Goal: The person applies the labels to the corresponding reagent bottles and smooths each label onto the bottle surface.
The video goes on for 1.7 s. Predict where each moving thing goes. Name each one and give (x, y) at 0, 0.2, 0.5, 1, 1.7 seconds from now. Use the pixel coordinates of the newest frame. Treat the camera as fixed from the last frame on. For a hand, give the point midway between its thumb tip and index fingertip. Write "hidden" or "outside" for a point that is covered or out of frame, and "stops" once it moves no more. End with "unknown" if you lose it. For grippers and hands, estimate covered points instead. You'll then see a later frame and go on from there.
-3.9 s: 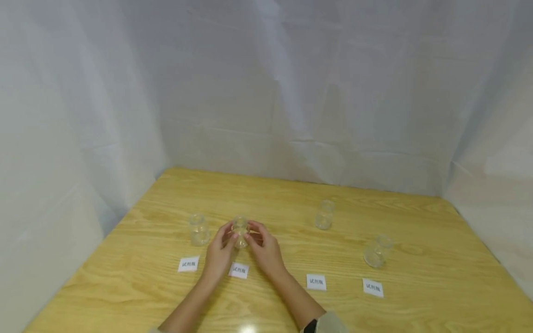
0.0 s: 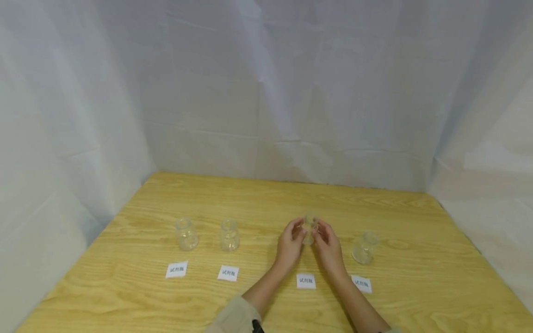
small clear glass reagent bottle: (309, 229) (308, 233) (306, 235) (303, 238) (302, 238)
right hand: (307, 222) (305, 224) (304, 228) (300, 231) (299, 230)

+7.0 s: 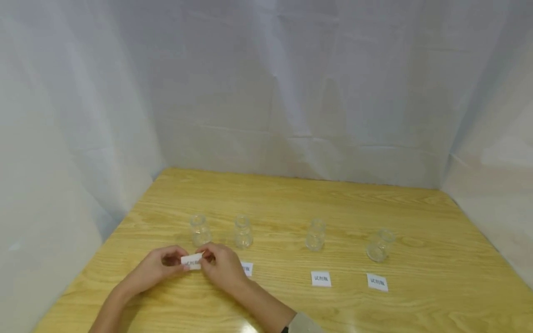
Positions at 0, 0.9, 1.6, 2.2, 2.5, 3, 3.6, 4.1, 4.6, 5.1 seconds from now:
white printed sticker label: (192, 262) (211, 266) (212, 269) (213, 269) (213, 268) (213, 269) (214, 269) (210, 264) stops
left hand: (186, 259) (197, 261) (199, 265) (199, 265) (199, 264) (199, 265) (204, 265) (205, 261) (205, 261) (201, 259)
right hand: (195, 254) (212, 255) (212, 256) (212, 255) (212, 255) (211, 255) (215, 256) (208, 262) (208, 262) (214, 257)

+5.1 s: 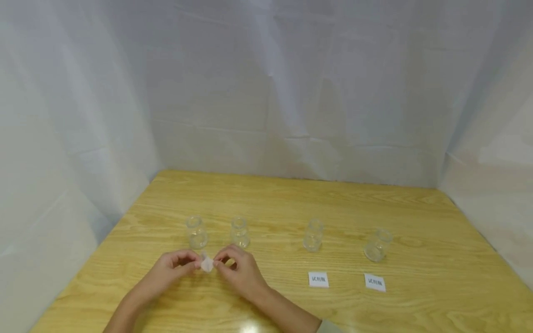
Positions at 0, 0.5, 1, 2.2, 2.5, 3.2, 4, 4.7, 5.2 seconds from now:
white printed sticker label: (208, 264) (208, 262) (206, 262) (207, 260) (210, 258) (216, 255) (213, 260) (214, 253) (201, 249)
blank white label backing paper: (203, 264) (196, 263) (187, 262) (193, 279) stops
left hand: (197, 261) (185, 256) (176, 258) (180, 254) (192, 253) (212, 260) (208, 257) (202, 250) (191, 246)
right hand: (210, 259) (210, 258) (212, 257) (213, 255) (216, 254) (215, 253) (211, 255) (218, 248) (204, 249)

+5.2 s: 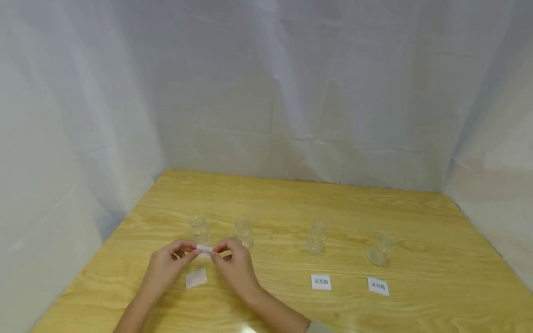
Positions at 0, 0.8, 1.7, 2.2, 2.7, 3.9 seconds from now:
left hand: (195, 246) (186, 241) stops
right hand: (207, 249) (201, 242) stops

